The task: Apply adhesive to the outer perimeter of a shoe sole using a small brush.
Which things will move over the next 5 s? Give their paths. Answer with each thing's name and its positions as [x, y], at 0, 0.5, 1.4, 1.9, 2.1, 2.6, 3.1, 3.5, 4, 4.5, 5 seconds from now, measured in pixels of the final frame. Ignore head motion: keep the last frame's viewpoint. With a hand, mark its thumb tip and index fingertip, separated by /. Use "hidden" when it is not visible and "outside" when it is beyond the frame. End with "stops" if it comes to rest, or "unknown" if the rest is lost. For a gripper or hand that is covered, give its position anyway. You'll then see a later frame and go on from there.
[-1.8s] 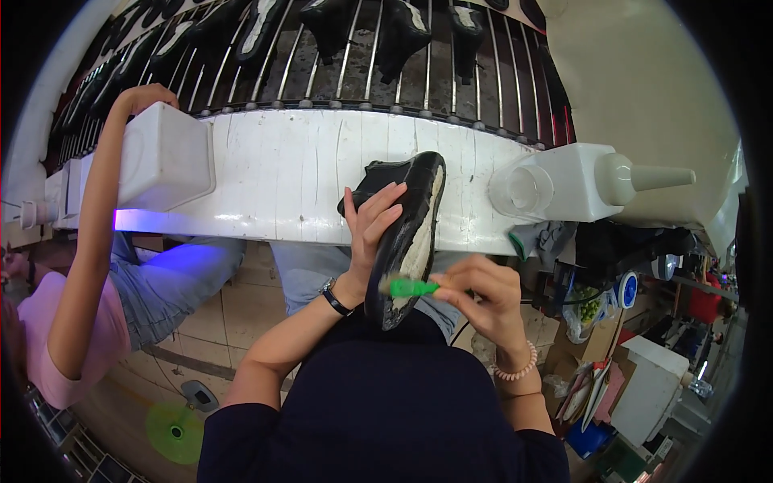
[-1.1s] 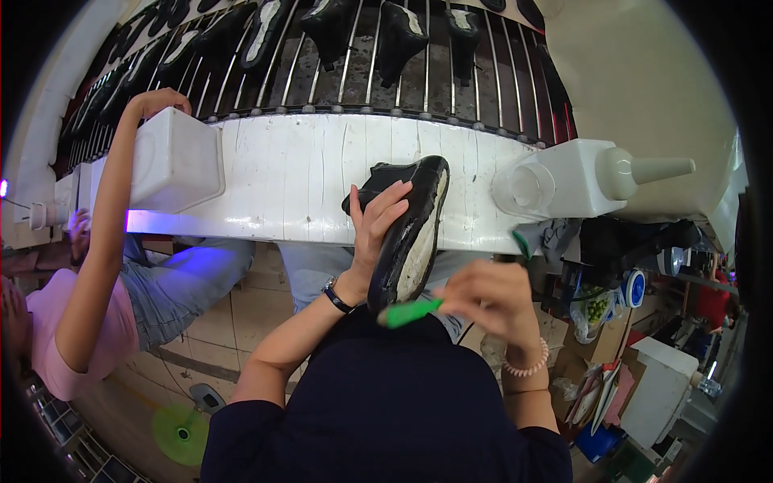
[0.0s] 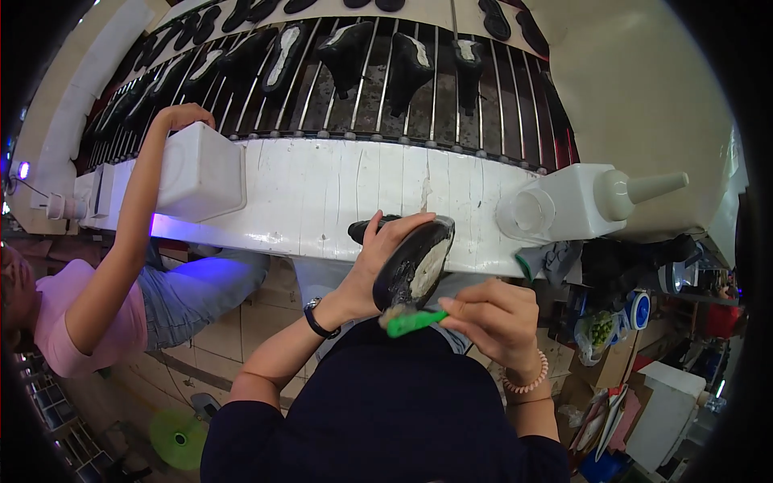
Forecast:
black ankle boot with white underside: [413, 262] [421, 238] [434, 213] [437, 212] [442, 218] [417, 208] [431, 188] [371, 220] [428, 231] [443, 225] [455, 225]
small green brush: [425, 319] [442, 252] [474, 191] [467, 222] [495, 195] [530, 209] [532, 227] [527, 235] [521, 194] [496, 234] [509, 181]
left hand: [428, 292]/[428, 225] [420, 282]/[444, 204] [418, 258]/[443, 213] [419, 258]/[445, 219] [423, 263]/[450, 217] [403, 257]/[438, 199] [424, 213]/[424, 182] [339, 170]/[404, 190] [393, 170]/[434, 186] [418, 173]/[442, 173] [456, 215]/[440, 162]
right hand: [445, 315]/[452, 301] [461, 256]/[468, 242] [485, 204]/[490, 195] [495, 221]/[499, 210] [510, 209]/[516, 201] [532, 229]/[539, 220] [536, 240]/[542, 243] [533, 240]/[526, 238] [529, 210]/[526, 205] [505, 248]/[510, 238] [514, 193]/[520, 189]

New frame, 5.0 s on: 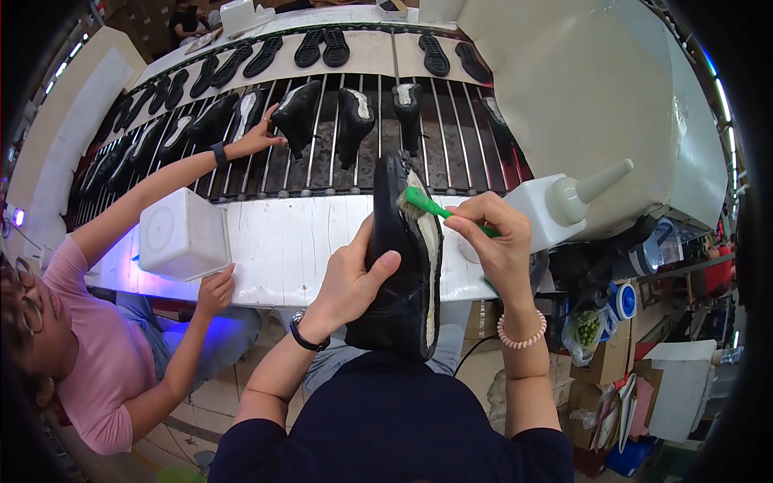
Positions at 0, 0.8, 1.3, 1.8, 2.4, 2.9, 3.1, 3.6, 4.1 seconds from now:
black ankle boot with white underside: [401, 260] [395, 264] [385, 255] [383, 251] [383, 254] [382, 255] [379, 258] [384, 263] [398, 296]
small green brush: [442, 213] [440, 213] [434, 257] [430, 249] [430, 242] [430, 246] [435, 311] [432, 299] [429, 309]
left hand: [396, 250]/[383, 206] [388, 247]/[388, 209] [367, 222]/[382, 203] [360, 212]/[379, 199] [362, 207]/[383, 203] [364, 207]/[385, 209] [363, 212]/[384, 215] [367, 211]/[390, 220] [401, 237]/[426, 260]
right hand: [448, 222]/[453, 217] [453, 220]/[463, 209] [451, 264]/[457, 251] [442, 265]/[447, 254] [445, 256]/[450, 247] [447, 256]/[452, 249] [451, 297]/[455, 287] [448, 300]/[452, 287] [449, 309]/[453, 293]

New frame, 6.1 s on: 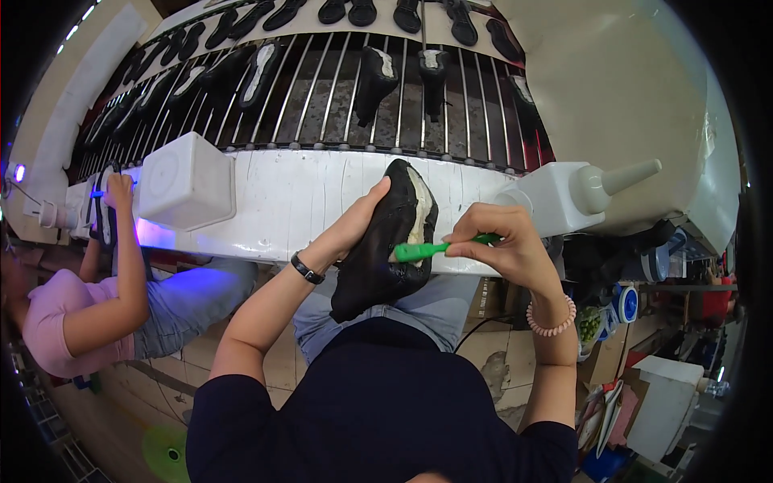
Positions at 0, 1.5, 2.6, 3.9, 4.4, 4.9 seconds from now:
black ankle boot with white underside: [389, 242] [394, 294] [371, 241] [397, 198] [402, 191] [476, 84]
small green brush: [435, 249] [439, 270] [430, 197] [525, 236] [532, 232] [536, 247]
left hand: [387, 178]/[411, 200] [425, 265]/[437, 303] [377, 251]/[359, 227] [402, 225]/[375, 166] [393, 249]/[378, 180] [491, 108]/[471, 86]
right hand: [453, 248]/[459, 238] [454, 269]/[456, 252] [438, 209]/[439, 208] [523, 249]/[518, 245] [534, 244]/[527, 239] [538, 259]/[530, 255]

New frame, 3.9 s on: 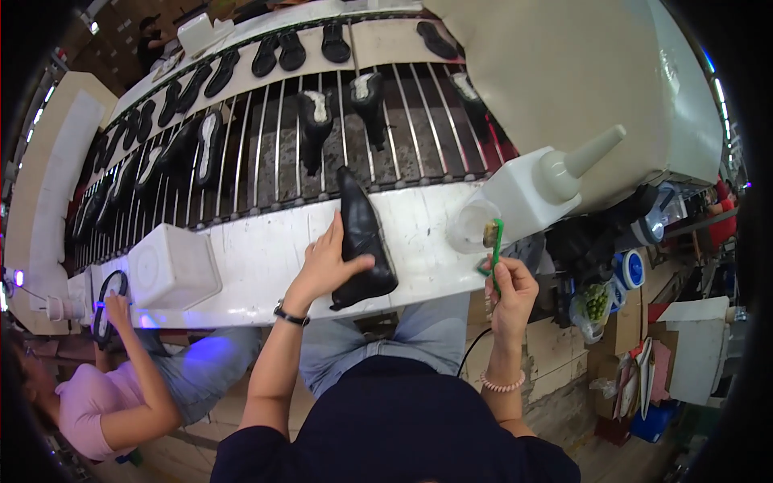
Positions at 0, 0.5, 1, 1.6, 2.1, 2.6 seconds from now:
black ankle boot with white underside: [364, 242] [364, 235] [416, 102] [425, 113] stops
small green brush: [496, 250] [505, 241] [514, 255] [484, 246] [474, 234] [493, 252]
left hand: [375, 267]/[337, 215] [370, 293]/[340, 230] [437, 122]/[413, 104] [414, 161]/[393, 137] [325, 176]/[289, 164] [324, 177]/[292, 165]
right hand: [496, 264]/[491, 261] [510, 253]/[502, 250] [518, 266]/[510, 263] [494, 263]/[502, 254] [484, 252]/[496, 241] [477, 258]/[521, 234]

